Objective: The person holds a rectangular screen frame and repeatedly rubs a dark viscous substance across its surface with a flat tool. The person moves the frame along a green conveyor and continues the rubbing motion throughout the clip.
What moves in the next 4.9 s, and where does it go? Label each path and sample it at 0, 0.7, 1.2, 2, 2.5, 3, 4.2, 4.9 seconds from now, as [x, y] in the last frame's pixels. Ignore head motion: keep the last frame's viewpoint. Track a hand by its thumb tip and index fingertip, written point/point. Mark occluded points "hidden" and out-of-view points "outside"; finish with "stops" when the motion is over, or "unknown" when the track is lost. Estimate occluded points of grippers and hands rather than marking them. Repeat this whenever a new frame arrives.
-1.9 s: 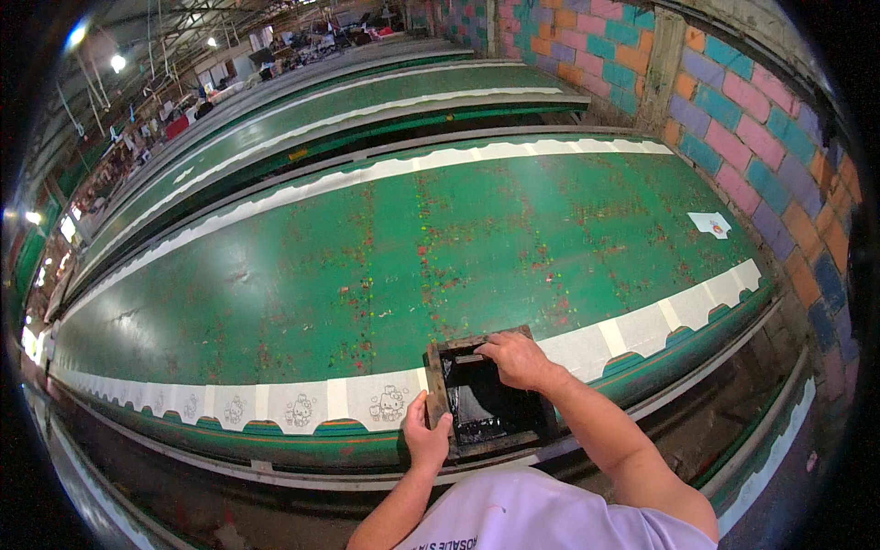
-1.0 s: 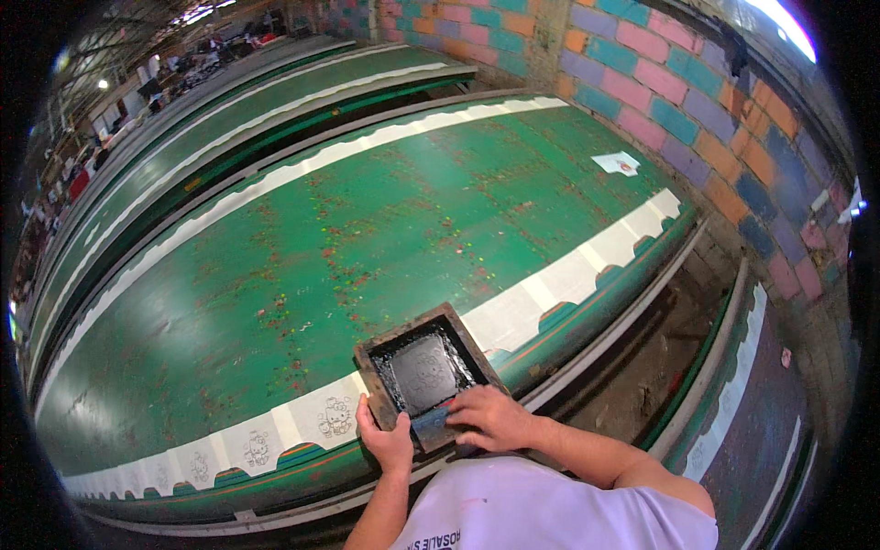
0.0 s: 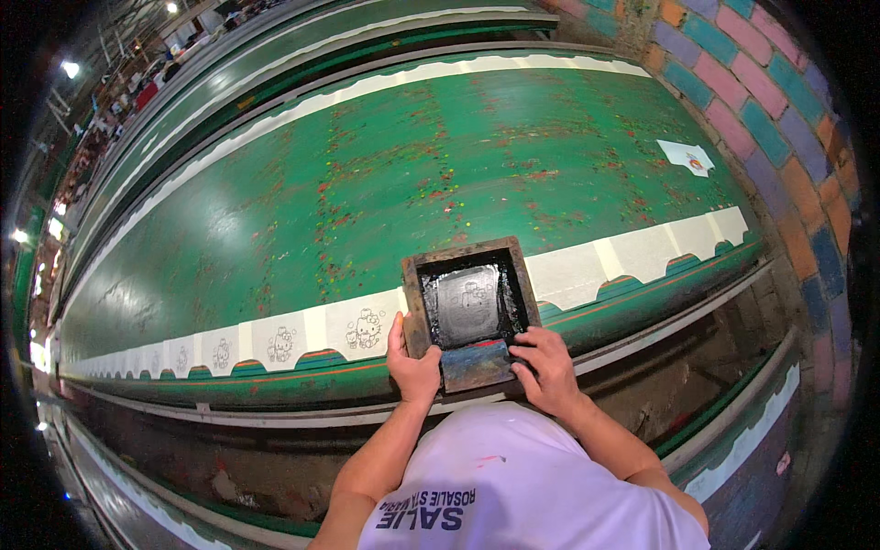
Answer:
wooden screen printing frame: [470, 309] [468, 313] [465, 311] [472, 312] [542, 290] [567, 286] [568, 289] [575, 280]
blue flat squeegee: [477, 366] [475, 319] [467, 318] [478, 364] [552, 345] [587, 333] [576, 306] [589, 334]
left hand: [433, 348]/[398, 314] [431, 348]/[399, 311] [429, 349]/[396, 310] [430, 348]/[399, 309] [498, 332]/[464, 295] [534, 324]/[499, 289] [533, 318]/[505, 291] [539, 324]/[505, 288]
right hand: [516, 367]/[516, 350] [489, 316]/[476, 308] [478, 324]/[473, 313] [508, 370]/[511, 349] [594, 339]/[595, 322] [602, 353]/[602, 332] [591, 316]/[577, 305] [627, 319]/[628, 302]

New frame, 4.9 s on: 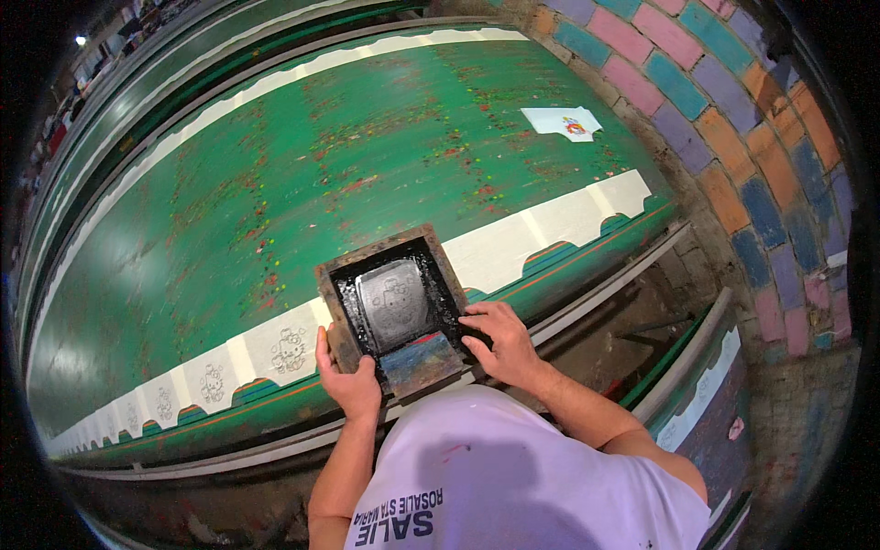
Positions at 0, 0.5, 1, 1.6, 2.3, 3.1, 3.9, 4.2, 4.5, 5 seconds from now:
wooden screen printing frame: [395, 305] [479, 270] [495, 264] [483, 266] [487, 271] [495, 265] [580, 223] [571, 226] stops
blue flat squeegee: [421, 364] [501, 324] [514, 312] [499, 287] [487, 248] [516, 318] [599, 268] [598, 263] [587, 248] [565, 202]
left hand: [367, 357]/[322, 325] [445, 321]/[400, 290] [458, 309]/[415, 280] [445, 301]/[409, 281] [451, 305]/[419, 282] [460, 314]/[418, 285] [554, 264]/[520, 236] [553, 261]/[520, 232] stops
right hand: [466, 342]/[464, 322] [542, 307]/[540, 289] [556, 297]/[554, 280] [519, 282]/[505, 279] [507, 258]/[492, 251] [550, 305]/[548, 285] [623, 261]/[623, 246] [610, 280]/[601, 265] [600, 246]/[594, 242] [580, 200]/[569, 198]

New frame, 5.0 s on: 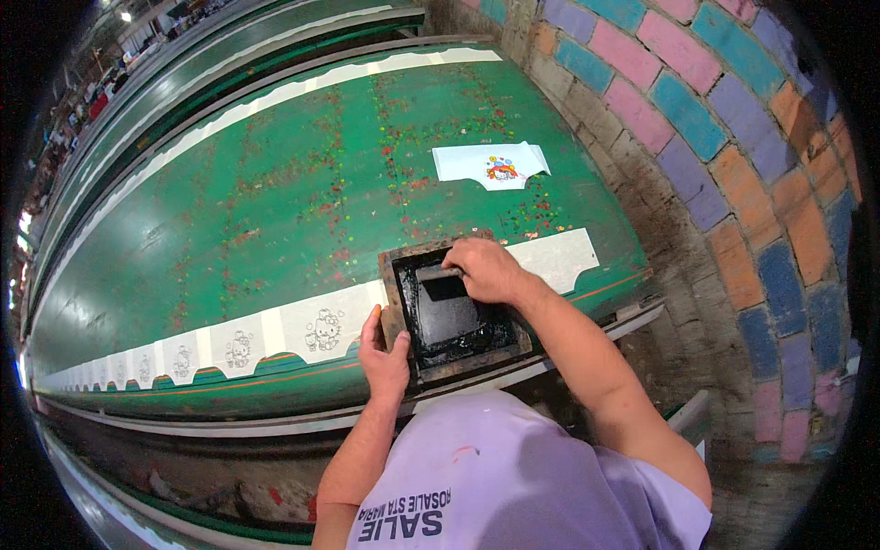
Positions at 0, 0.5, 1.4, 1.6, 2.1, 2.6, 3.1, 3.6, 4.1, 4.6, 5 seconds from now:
wooden screen printing frame: [454, 307] [448, 303] [513, 280] [541, 276] [546, 276] [546, 279] [549, 283] [547, 277] [546, 276] [561, 255] [615, 244]
blue flat squeegee: [443, 272] [454, 353] [527, 340] [557, 330] [564, 324] [561, 310] [543, 249] [556, 309] [560, 323] [572, 313] [620, 296]
left hand: [404, 335]/[378, 306] [406, 336]/[377, 307] [475, 326]/[438, 290] [505, 318]/[467, 286] [515, 314]/[479, 281] [515, 311]/[481, 281] [509, 308]/[481, 282] [510, 307]/[482, 282] [517, 310]/[480, 280] [535, 297]/[504, 260] [594, 273]/[561, 239]
right hand: [466, 272]/[451, 268] [475, 361]/[463, 351] [572, 326]/[571, 314] [594, 318]/[595, 305] [575, 340]/[567, 323] [579, 307]/[567, 303] [557, 253]/[543, 245] [570, 321]/[558, 308] [569, 354]/[559, 327] [642, 295]/[641, 279] [655, 262]/[640, 262]

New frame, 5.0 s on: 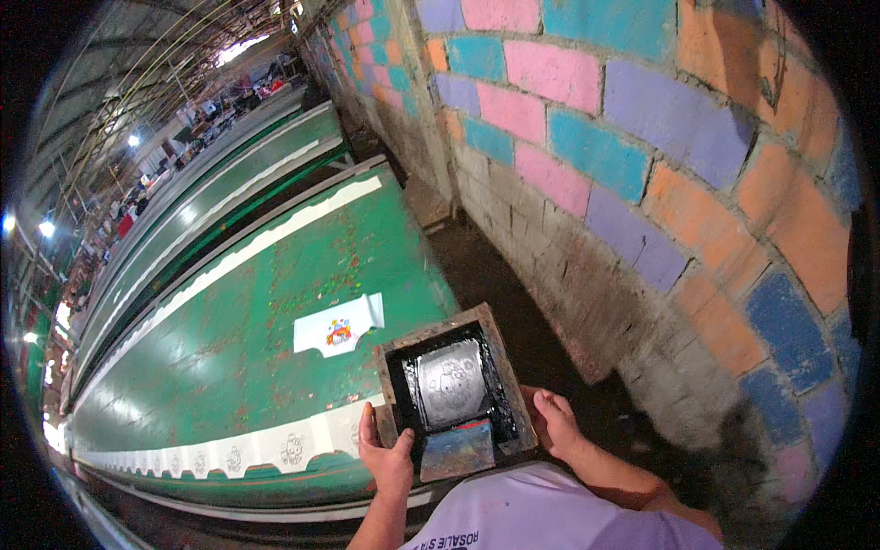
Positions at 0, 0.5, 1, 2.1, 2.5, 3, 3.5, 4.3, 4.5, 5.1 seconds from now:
wooden screen printing frame: [452, 392] [492, 375] [551, 337] [459, 260] [427, 229] [384, 179] [363, 167] [340, 162] [336, 166] [331, 188]
blue flat squeegee: [458, 450] [496, 434] [567, 390] [495, 291] [462, 249] [414, 188] [391, 169] [366, 153] [360, 155] [346, 172]
left hand: [409, 432]/[368, 402] [453, 416]/[413, 388] [526, 380]/[479, 360] [456, 299]/[415, 311] [430, 259]/[396, 270] [392, 201]/[363, 217] [373, 179]/[348, 193] [357, 158]/[342, 170] [355, 162]/[346, 176] [354, 181]/[359, 194]
right hand: [534, 393]/[517, 394] [564, 382]/[547, 393] [614, 329]/[604, 339] [503, 233]/[499, 246] [463, 207]/[463, 218] [404, 158]/[404, 169] [381, 150]/[382, 158] [347, 151]/[348, 156] [337, 155]/[339, 161] [314, 178]/[320, 183]

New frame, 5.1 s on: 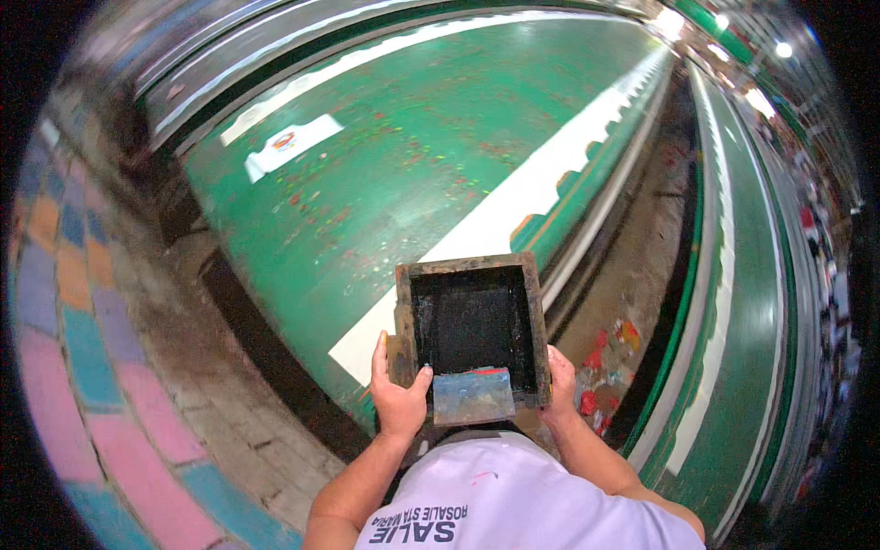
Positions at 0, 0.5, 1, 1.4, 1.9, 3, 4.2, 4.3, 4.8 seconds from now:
wooden screen printing frame: [469, 334] [372, 256] [406, 334] stops
blue flat squeegee: [473, 396] [408, 316] [447, 373] [450, 370] [435, 362] [416, 356] [383, 308] [380, 303] [387, 313]
left hand: [426, 371]/[382, 334] [346, 317]/[282, 305] [400, 383]/[347, 381] [405, 379]/[352, 376] [397, 374]/[352, 373] [378, 381]/[351, 368] stops
right hand: [547, 349]/[525, 349] [457, 226]/[440, 219] [475, 319]/[463, 299] [482, 339]/[468, 319] [463, 359]/[439, 356] [432, 344]/[417, 341] [409, 299]/[387, 300] [405, 298]/[381, 296] [416, 315]/[398, 312]

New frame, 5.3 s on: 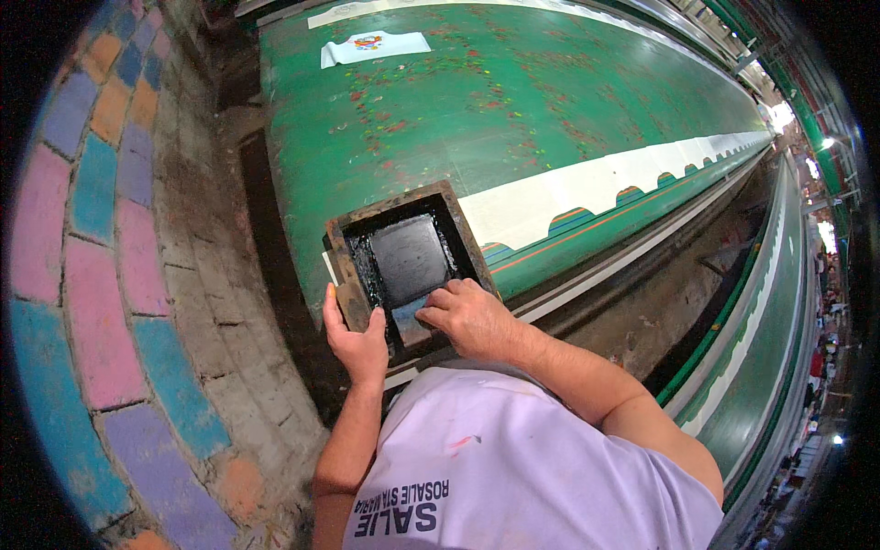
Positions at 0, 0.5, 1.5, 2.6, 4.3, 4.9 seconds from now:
wooden screen printing frame: [411, 268] [439, 252] [510, 228] [513, 224] [584, 201] [586, 199]
blue flat squeegee: [422, 318] [463, 309] [537, 269] [529, 258] [601, 211] [587, 189]
left hand: [376, 312]/[333, 285] [397, 308]/[349, 272] [481, 268]/[439, 238] [477, 262]/[443, 239] [562, 227]/[530, 206] [561, 223]/[535, 203]
right hand: [449, 331]/[425, 315] [512, 289]/[510, 267] [554, 280]/[545, 270] [549, 266]/[540, 258] [614, 213]/[606, 209] [606, 200]/[592, 192]

